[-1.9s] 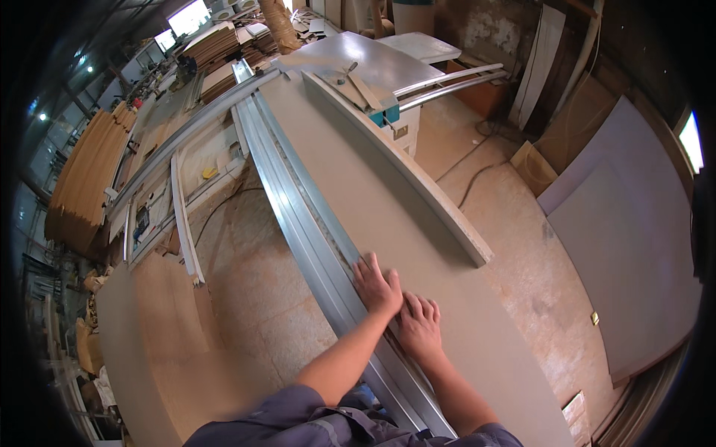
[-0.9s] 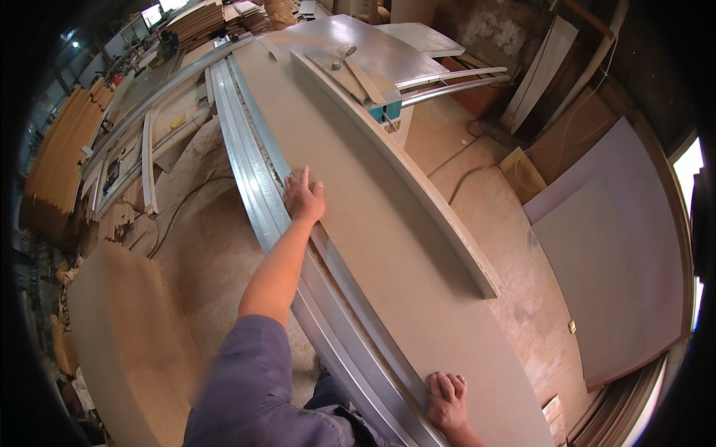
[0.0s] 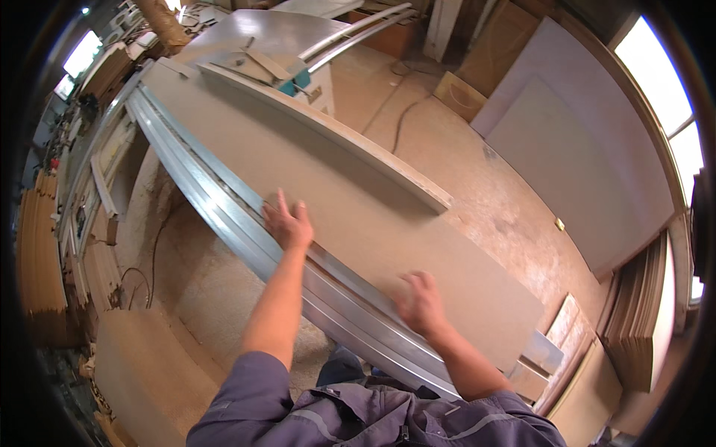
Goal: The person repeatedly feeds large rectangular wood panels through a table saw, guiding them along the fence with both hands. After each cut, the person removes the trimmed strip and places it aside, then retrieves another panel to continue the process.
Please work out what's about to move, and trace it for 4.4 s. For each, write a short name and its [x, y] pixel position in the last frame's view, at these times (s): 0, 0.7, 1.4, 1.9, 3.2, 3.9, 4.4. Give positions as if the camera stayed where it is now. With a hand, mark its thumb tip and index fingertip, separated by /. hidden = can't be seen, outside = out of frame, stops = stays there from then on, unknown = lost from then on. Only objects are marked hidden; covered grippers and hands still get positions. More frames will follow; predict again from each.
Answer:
large tan wood panel: [324, 201] [288, 163] [274, 148] [254, 133] [219, 114] [207, 109] [191, 114]
aluminium sliding saw carriage with crosscut frame: [229, 218] [216, 190] [219, 179] [207, 166] [176, 140] [169, 129] [162, 128]
left hand: [304, 204]/[280, 191] [258, 161]/[236, 152] [285, 188]/[258, 178] [247, 152]/[229, 140] [189, 114]/[182, 109] [177, 106]/[172, 102] [168, 105]/[164, 100]
right hand: [406, 295]/[412, 279] [474, 330]/[476, 344] [385, 245]/[394, 266] [325, 193]/[336, 213] [222, 130]/[228, 143] [200, 117]/[204, 129] [180, 127]/[185, 136]

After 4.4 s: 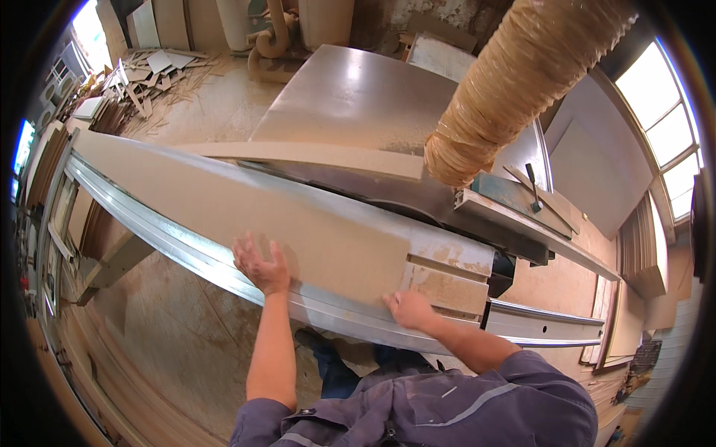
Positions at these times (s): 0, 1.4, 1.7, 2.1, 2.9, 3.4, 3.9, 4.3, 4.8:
large tan wood panel: [257, 221] [151, 190] stops
long narrow wood strip: [308, 154] [229, 154] [224, 154] [228, 159] [172, 109] [174, 144] [108, 157] hidden hidden
aluminium sliding saw carriage with crosscut frame: [218, 266] [111, 204] stops
left hand: [273, 244]/[248, 232] [234, 217]/[232, 194] [262, 170]/[263, 142] [271, 170]/[277, 150] [160, 123]/[177, 129] [192, 136]/[186, 141] [84, 134]/[84, 132] unknown
right hand: [384, 298]/[398, 307] [327, 173]/[324, 162] [339, 174]/[340, 161] [347, 176]/[348, 170] [316, 61]/[336, 54] [384, 322]/[404, 290] [273, 327]/[284, 299] [146, 324]/[126, 289] unknown

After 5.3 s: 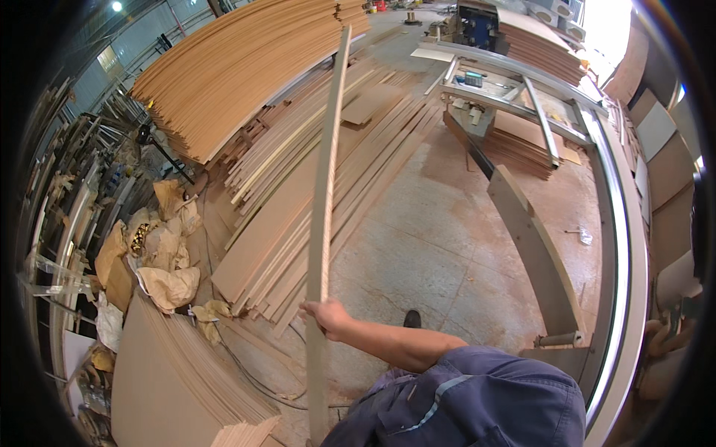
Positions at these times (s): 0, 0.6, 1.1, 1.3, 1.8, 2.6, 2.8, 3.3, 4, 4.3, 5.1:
large tan wood panel: [635, 246] [635, 246] [635, 246] [635, 246] [635, 246] [635, 246] [635, 246] [632, 272] [626, 249] [620, 313] [591, 364]
long narrow wood strip: [320, 251] [366, 215] [344, 174] [343, 165] [374, 158] hidden hidden hidden hidden hidden hidden
aluminium sliding saw carriage with crosscut frame: [614, 246] [614, 246] [614, 246] [614, 246] [614, 246] [614, 246] [614, 246] [614, 246] [614, 246] [625, 321] [607, 354]
left hand: [325, 427]/[311, 422] [313, 356]/[298, 355] [305, 233]/[295, 228] [305, 218]/[297, 211] [324, 243]/[319, 235] [523, 243]/[526, 239] [588, 252]/[592, 248] [628, 293]/[636, 285] [625, 297]/[629, 289] [619, 282]/[627, 277] [599, 189]/[590, 199]
right hand: [302, 304]/[303, 309] [344, 233]/[344, 243] [376, 213]/[381, 217] [407, 238]/[416, 241] [415, 279]/[422, 283] [496, 316]/[493, 324] [546, 323]/[547, 334] [597, 355]/[614, 359] [588, 369]/[604, 373] [592, 356]/[607, 357] [592, 387]/[572, 390]

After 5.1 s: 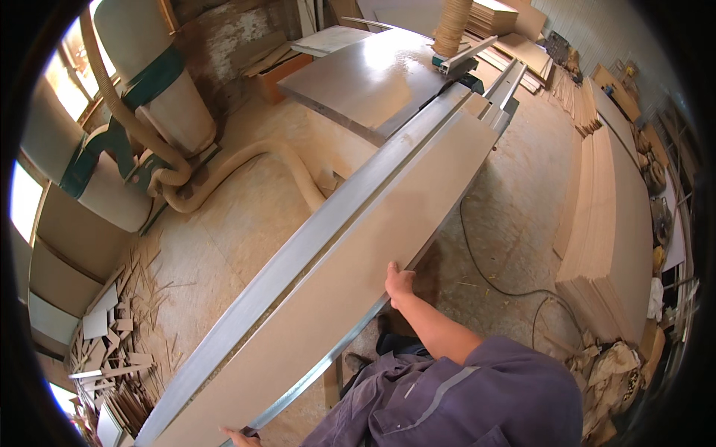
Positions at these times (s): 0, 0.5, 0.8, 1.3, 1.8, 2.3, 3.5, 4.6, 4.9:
large tan wood panel: [352, 274] [381, 237] [410, 203] [404, 181] [432, 147] [468, 121] [531, 58] stops
aluminium sliding saw carriage with crosscut frame: [302, 251] [332, 216] [355, 185] [354, 168] [386, 141] [423, 118] [513, 102] [529, 84] [535, 82]
left hand: [217, 425]/[230, 419] [229, 406]/[243, 402] [239, 393]/[253, 388] [280, 344]/[294, 340] [348, 281]/[351, 284] [432, 184]/[435, 192] [498, 98]/[501, 119] [521, 89]/[526, 99] [525, 92]/[525, 91]
right hand: [390, 261]/[402, 273] [404, 237]/[416, 249] [420, 208]/[429, 219] [497, 209]/[494, 209] [536, 225]/[535, 227] [558, 138]/[556, 136] [506, 75]/[495, 66] [511, 73]/[503, 69] [514, 72]/[510, 70]

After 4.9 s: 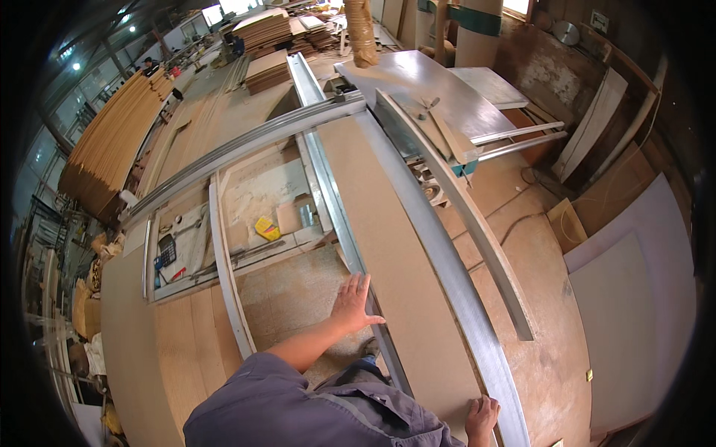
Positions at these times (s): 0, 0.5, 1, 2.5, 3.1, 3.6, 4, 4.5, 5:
large tan wood panel: [408, 279] [415, 298] [434, 307] [453, 299] [453, 296] [449, 302] [448, 309] [458, 322] [469, 361]
aluminium sliding saw carriage with crosscut frame: [349, 246] [353, 260] [361, 279] [361, 279] [360, 272] [363, 274] [357, 287] [362, 298] [383, 357]
left hand: [383, 319]/[368, 276] [388, 348]/[384, 300] [411, 345]/[407, 296] [427, 327]/[421, 277] [416, 279]/[394, 256] [416, 274]/[394, 251] [412, 271]/[391, 248] [413, 266]/[392, 244] [452, 373]/[431, 352]
right hand: [475, 405]/[484, 398] [471, 425]/[473, 422] [486, 417]/[496, 409] [505, 384]/[507, 385] [451, 421]/[457, 408] [457, 411]/[458, 406] [452, 416]/[454, 405] [452, 414]/[453, 399] [452, 408]/[458, 393]

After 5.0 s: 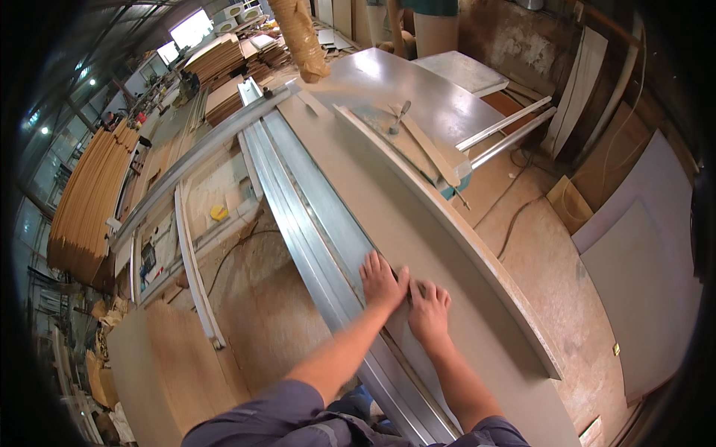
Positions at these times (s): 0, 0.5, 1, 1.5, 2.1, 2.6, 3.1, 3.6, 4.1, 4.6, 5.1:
large tan wood panel: [414, 246] [439, 288] [450, 296] [479, 346] [502, 378] [518, 412] outside outside [527, 443] [512, 419] [502, 403]
aluminium sliding saw carriage with crosscut frame: [319, 251] [335, 291] [342, 301] [375, 352] [419, 422] [427, 430] outside outside outside outside [433, 436]
right hand: [419, 304]/[416, 283] [500, 426]/[505, 411] [497, 424]/[501, 409] [486, 410]/[493, 394] outside outside outside outside outside outside outside

